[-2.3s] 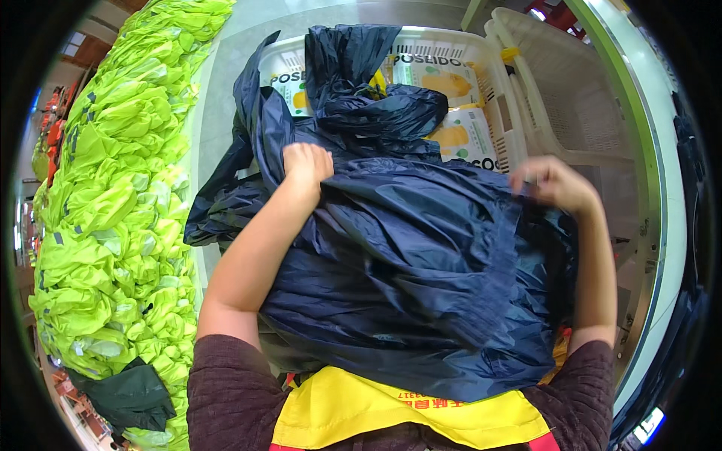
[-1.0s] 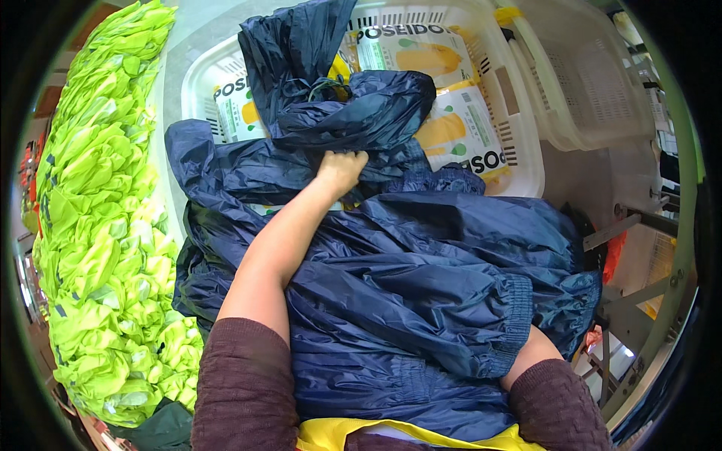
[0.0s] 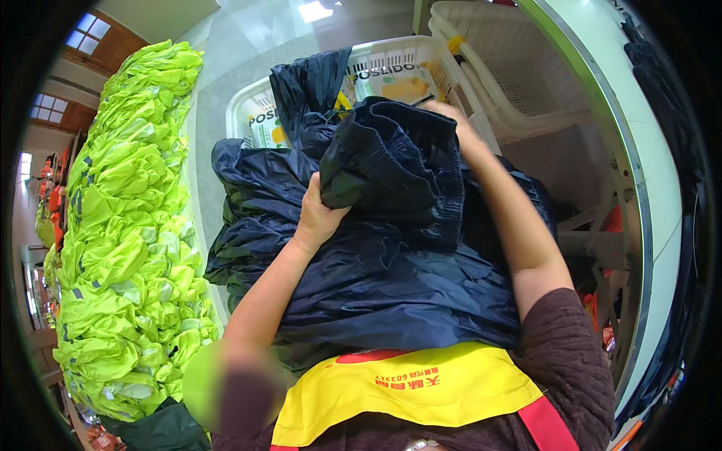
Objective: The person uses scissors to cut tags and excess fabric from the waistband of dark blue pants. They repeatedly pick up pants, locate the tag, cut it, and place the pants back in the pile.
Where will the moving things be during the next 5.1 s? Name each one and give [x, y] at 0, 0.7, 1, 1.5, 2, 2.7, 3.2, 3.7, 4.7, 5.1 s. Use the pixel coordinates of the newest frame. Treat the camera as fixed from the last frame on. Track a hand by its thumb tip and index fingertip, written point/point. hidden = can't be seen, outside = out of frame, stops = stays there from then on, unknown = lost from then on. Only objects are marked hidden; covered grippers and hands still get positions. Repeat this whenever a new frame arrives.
dark blue pants with white tag: [386, 158] [366, 153] [355, 160] [356, 162] [361, 161] [318, 191] [350, 164] [351, 159] [329, 177] [314, 169]
small thread scissors: hidden [415, 157] [432, 137] [433, 136] [457, 124] [383, 178] [428, 145] [403, 215] [376, 160] [376, 157]
left hand: [354, 200]/[337, 172] [360, 182]/[333, 137] [286, 210]/[295, 197] [329, 218]/[314, 205] [385, 209]/[405, 201] [368, 260]/[365, 243] [350, 203]/[366, 185] [349, 193]/[361, 187] [396, 224]/[395, 211] [384, 210]/[382, 192]
right hand: [415, 116]/[415, 120] [412, 170]/[407, 150] [436, 140]/[426, 120] [423, 153]/[407, 137] [438, 142]/[421, 126] [368, 209]/[347, 160] [397, 152]/[408, 148] [390, 233]/[395, 218] [362, 174]/[361, 176] [365, 179]/[354, 177]

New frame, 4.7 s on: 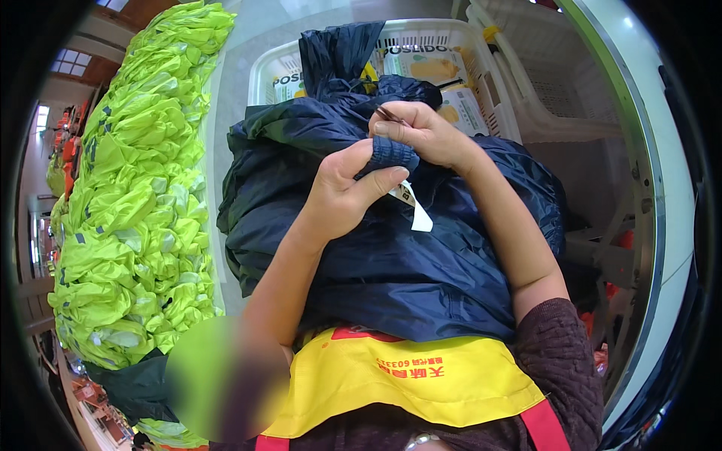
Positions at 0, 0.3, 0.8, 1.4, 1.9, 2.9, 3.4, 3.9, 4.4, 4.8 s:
dark blue pants with white tag: [344, 130] [330, 119] [326, 122] [355, 127] [347, 126] [348, 130] stops
small thread scissors: [394, 117] [394, 114] [405, 135] [402, 141] [399, 146] [431, 138] [404, 154] [418, 147] [432, 140] [411, 157]
left hand: [405, 181]/[406, 168] [394, 164]/[394, 144] [392, 158]/[391, 137] [391, 159]/[389, 156] [395, 164]/[394, 151] [403, 180]/[400, 167] [400, 181]/[395, 165] [404, 184]/[401, 170] [403, 182]/[397, 171] [401, 178]/[395, 169]
right hand: [378, 129]/[376, 132] [379, 133]/[369, 132] [367, 146]/[363, 127] [435, 108]/[431, 117] [408, 155]/[417, 142] [393, 141]/[396, 135] [413, 158]/[418, 149] [410, 140]/[414, 142] [395, 135]/[405, 129] [390, 162]/[400, 147]

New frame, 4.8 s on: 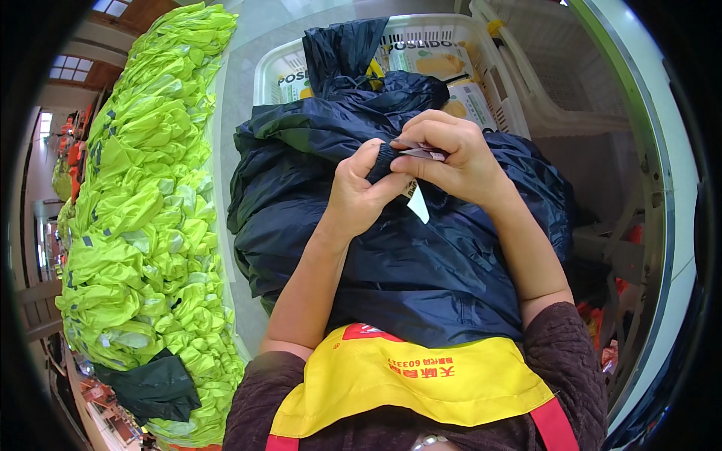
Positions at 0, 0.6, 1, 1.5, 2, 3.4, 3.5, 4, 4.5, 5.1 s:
dark blue pants with white tag: [361, 124] [359, 127] [388, 139] [387, 139] [371, 129] [383, 137] [386, 137] [337, 126] [342, 136] [366, 142]
small thread scissors: [422, 153] [411, 122] [469, 92] [457, 106] [426, 189] [447, 116] [464, 120] [443, 142] [405, 181] [452, 98]
left hand: [412, 175]/[406, 165] [412, 197]/[406, 177] [400, 194]/[393, 181] [398, 199]/[397, 179] [393, 184]/[401, 162] [401, 182]/[408, 163] [403, 190]/[408, 160] [280, 138]/[264, 129] [324, 145]/[302, 137] [317, 146]/[319, 113]
right hand: [400, 159]/[410, 143] [417, 152]/[381, 124] [441, 107]/[436, 109] [427, 121]/[425, 109] [412, 169]/[409, 157] [440, 133]/[444, 124] [434, 137]/[439, 106] [438, 133]/[442, 126] [393, 186]/[399, 164] [403, 109]/[408, 107]

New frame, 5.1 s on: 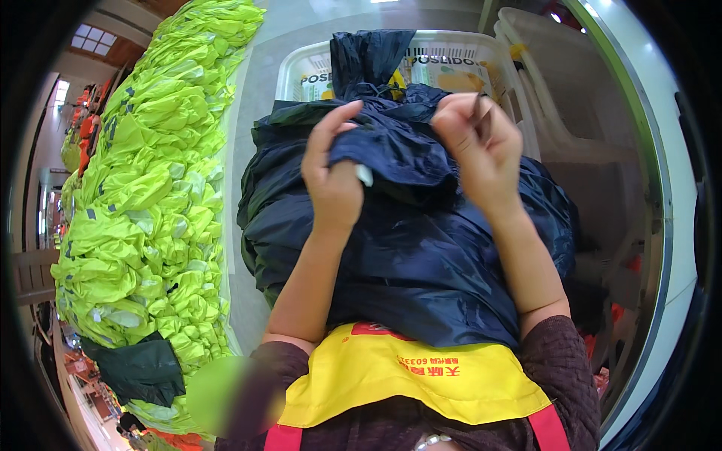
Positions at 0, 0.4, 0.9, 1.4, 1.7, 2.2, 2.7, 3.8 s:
dark blue pants with white tag: [395, 147] [353, 150] [360, 165] [370, 169] [369, 172] [359, 174] [369, 153] [385, 163]
small thread scissors: [481, 115] [426, 162] [450, 143] [483, 129] [471, 137] [411, 213] [440, 138] [454, 151]
left hand: [348, 144]/[354, 113] [256, 174]/[259, 153] [295, 248]/[278, 202] [350, 243]/[362, 227] [351, 243]/[367, 228] [355, 243]/[368, 222] [349, 165]/[351, 154] [348, 151]/[367, 153]
right hand: [437, 120]/[440, 119] [419, 193]/[425, 150] [457, 155]/[444, 139] [476, 139]/[465, 118] [477, 152]/[465, 131] [416, 221]/[400, 198] [412, 144]/[409, 133] [431, 164]/[425, 157]

